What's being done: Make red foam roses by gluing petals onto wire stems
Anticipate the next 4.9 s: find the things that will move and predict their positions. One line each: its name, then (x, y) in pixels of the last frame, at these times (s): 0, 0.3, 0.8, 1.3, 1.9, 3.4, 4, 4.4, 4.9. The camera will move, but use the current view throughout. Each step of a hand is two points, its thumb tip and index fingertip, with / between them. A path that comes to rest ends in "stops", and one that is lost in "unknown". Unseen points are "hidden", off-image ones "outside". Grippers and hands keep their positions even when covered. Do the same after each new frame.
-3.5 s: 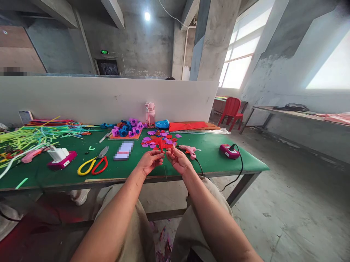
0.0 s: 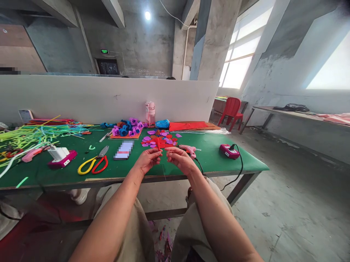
red foam rosebud on wire stem: (159, 144) (159, 144) (159, 144) (159, 144) (158, 145) (145, 136) (135, 136) (137, 136) (140, 137)
left hand: (162, 153)/(162, 151) (162, 153)/(161, 151) (162, 153)/(161, 151) (162, 153)/(162, 151) (162, 153)/(161, 150) (153, 144)/(153, 143) (141, 144)/(141, 144) (142, 144)/(142, 144) (144, 145)/(145, 146)
right hand: (170, 155)/(166, 150) (170, 152)/(169, 151) (170, 151)/(168, 151) (173, 149)/(169, 149) (170, 166)/(169, 165) (173, 142)/(170, 146) (167, 137)/(166, 139) (162, 141)/(164, 139) (163, 138)/(164, 139)

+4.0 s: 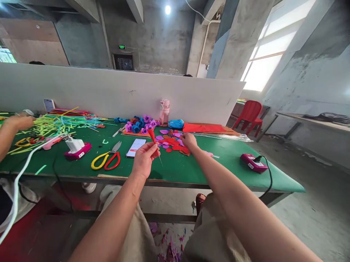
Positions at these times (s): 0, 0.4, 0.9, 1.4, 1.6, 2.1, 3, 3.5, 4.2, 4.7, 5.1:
red foam rosebud on wire stem: (152, 135) (155, 136) (157, 137) (157, 137) (150, 137) (163, 143) (170, 150) (165, 151) stops
red foam petal: hidden hidden hidden (180, 135) (177, 144) (177, 153) (173, 168) (169, 169) stops
pink hot glue gun: (208, 154) (208, 154) (208, 154) (208, 154) (208, 154) (208, 154) (208, 153) (198, 156) (187, 163) (184, 164) (184, 164)
left hand: (159, 145)/(158, 145) (159, 146)/(159, 145) (162, 147)/(162, 148) (162, 146)/(160, 146) (165, 146)/(161, 148) (179, 154)/(171, 154) (175, 167)/(170, 164) (170, 167)/(165, 164) stops
right hand: (182, 139)/(180, 140) (175, 142)/(177, 139) (176, 139)/(177, 139) (178, 135)/(178, 137) (179, 141)/(179, 141) (179, 156)/(181, 155) (208, 156)/(208, 158) (197, 160)/(197, 160) (189, 170)/(190, 171) (187, 171)/(188, 173) (186, 171)/(188, 173)

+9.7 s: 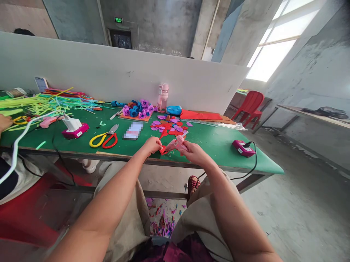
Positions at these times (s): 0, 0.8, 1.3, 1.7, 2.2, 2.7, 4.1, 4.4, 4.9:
red foam rosebud on wire stem: (163, 134) (165, 132) (160, 128) (165, 131) (164, 128) (167, 122) (180, 127) stops
red foam petal: (163, 150) (167, 147) (164, 144) (168, 146) (175, 139) (181, 131) (185, 129) stops
pink hot glue gun: (177, 144) (194, 135) (197, 141) (202, 146) stops
left hand: (163, 149)/(161, 147) (167, 144)/(163, 142) (164, 141)/(159, 139) (169, 142)/(164, 142) (168, 134)/(166, 137) (166, 131)/(164, 135) (179, 141)/(177, 140) stops
right hand: (180, 150)/(181, 152) (195, 138)/(192, 139) (196, 140)/(201, 145) (173, 140)/(170, 146) (175, 137)/(175, 141) (183, 127)/(181, 130) (188, 127)/(186, 136) stops

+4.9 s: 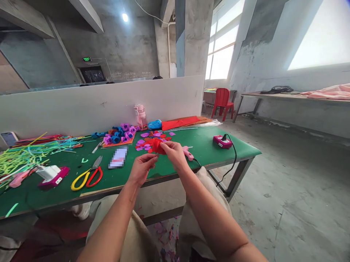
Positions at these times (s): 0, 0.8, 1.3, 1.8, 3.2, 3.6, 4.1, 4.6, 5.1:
red foam rosebud on wire stem: (156, 146) (155, 146) (152, 145) (151, 146) (151, 144) (151, 144) (152, 144) (151, 151) (148, 153)
red foam petal: (159, 146) (157, 146) (154, 145) (153, 145) (153, 144) (153, 144) (154, 144) (153, 150) (150, 153)
left hand: (158, 158)/(157, 157) (158, 158)/(157, 157) (156, 156)/(155, 155) (155, 155)/(155, 156) (154, 155)/(154, 155) (154, 155)/(154, 155) (157, 155)/(155, 155) (145, 153)/(148, 150) (148, 157)/(147, 157)
right hand: (161, 143)/(165, 152) (160, 143)/(161, 152) (158, 145)/(155, 152) (157, 145)/(153, 151) (153, 150)/(149, 147) (151, 153)/(150, 148) (152, 152)/(151, 149) (155, 158)/(154, 154) (154, 160)/(153, 156)

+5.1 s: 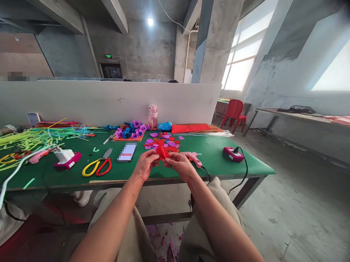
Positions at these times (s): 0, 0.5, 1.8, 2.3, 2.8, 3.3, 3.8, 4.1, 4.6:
left hand: (160, 156)/(159, 156) (160, 152)/(159, 154) (166, 157)/(166, 151) (166, 157)/(166, 156) (166, 157)/(165, 156) (166, 156)/(165, 154) stops

